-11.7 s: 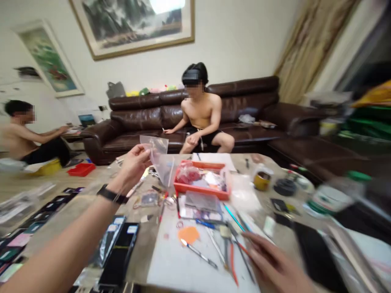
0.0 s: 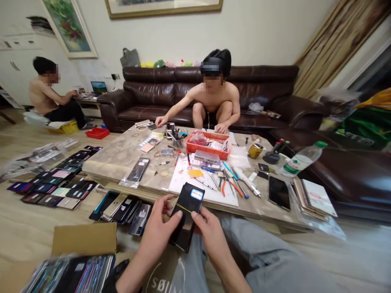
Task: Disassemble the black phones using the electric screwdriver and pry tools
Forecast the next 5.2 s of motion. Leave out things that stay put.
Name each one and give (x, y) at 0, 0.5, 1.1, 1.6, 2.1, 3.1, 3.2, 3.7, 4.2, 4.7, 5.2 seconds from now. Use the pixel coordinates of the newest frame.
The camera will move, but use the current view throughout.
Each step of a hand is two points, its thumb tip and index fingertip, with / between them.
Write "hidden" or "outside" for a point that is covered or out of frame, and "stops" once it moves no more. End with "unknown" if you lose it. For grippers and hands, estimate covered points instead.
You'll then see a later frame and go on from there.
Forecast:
black phone with blue back: (186, 216) (188, 220) (188, 228) (183, 228) (185, 231) (148, 202) (148, 197) (163, 189) (209, 201) (211, 213) (211, 209)
black phone with white labels: hidden hidden hidden hidden hidden (128, 197) (128, 193) (141, 187) (154, 177) (157, 174) (162, 169)
yellow rubber band: (186, 209) (187, 212) (186, 218) (182, 221) (189, 212) (160, 164) (161, 163) hidden hidden hidden hidden
left hand: (180, 210)/(174, 197) (180, 200)/(199, 206) (190, 233)/(193, 207) (184, 236)/(188, 202) (185, 235)/(191, 205) (141, 190)/(152, 189) (140, 188)/(149, 186) (153, 181)/(157, 179) (158, 172)/(159, 173) (158, 169)/(154, 166) (161, 168)/(157, 164)
right hand: (191, 210)/(185, 205) (195, 211)/(192, 202) (195, 221)/(187, 215) (195, 228)/(189, 230) (193, 195)/(197, 201) (162, 163)/(159, 162) (161, 162)/(159, 160) (162, 184)/(165, 189) (209, 195)/(206, 197) (217, 206)/(216, 214) (218, 210)/(214, 214)

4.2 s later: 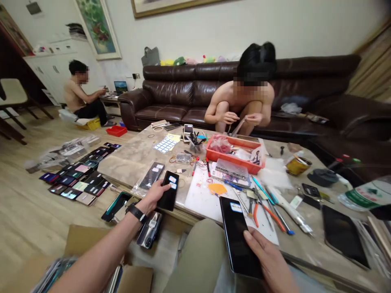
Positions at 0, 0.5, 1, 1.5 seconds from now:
black phone with blue back: (239, 237) (245, 260) (246, 253) (210, 261)
black phone with white labels: (169, 190) (171, 184) (178, 182) (179, 190)
left hand: (173, 183)/(173, 183) (172, 178)/(168, 173) (177, 178)/(172, 172) (217, 227)/(222, 226)
right hand: (242, 230)/(234, 227) (256, 253)/(250, 260) (258, 260)/(249, 259) (227, 286)/(218, 264)

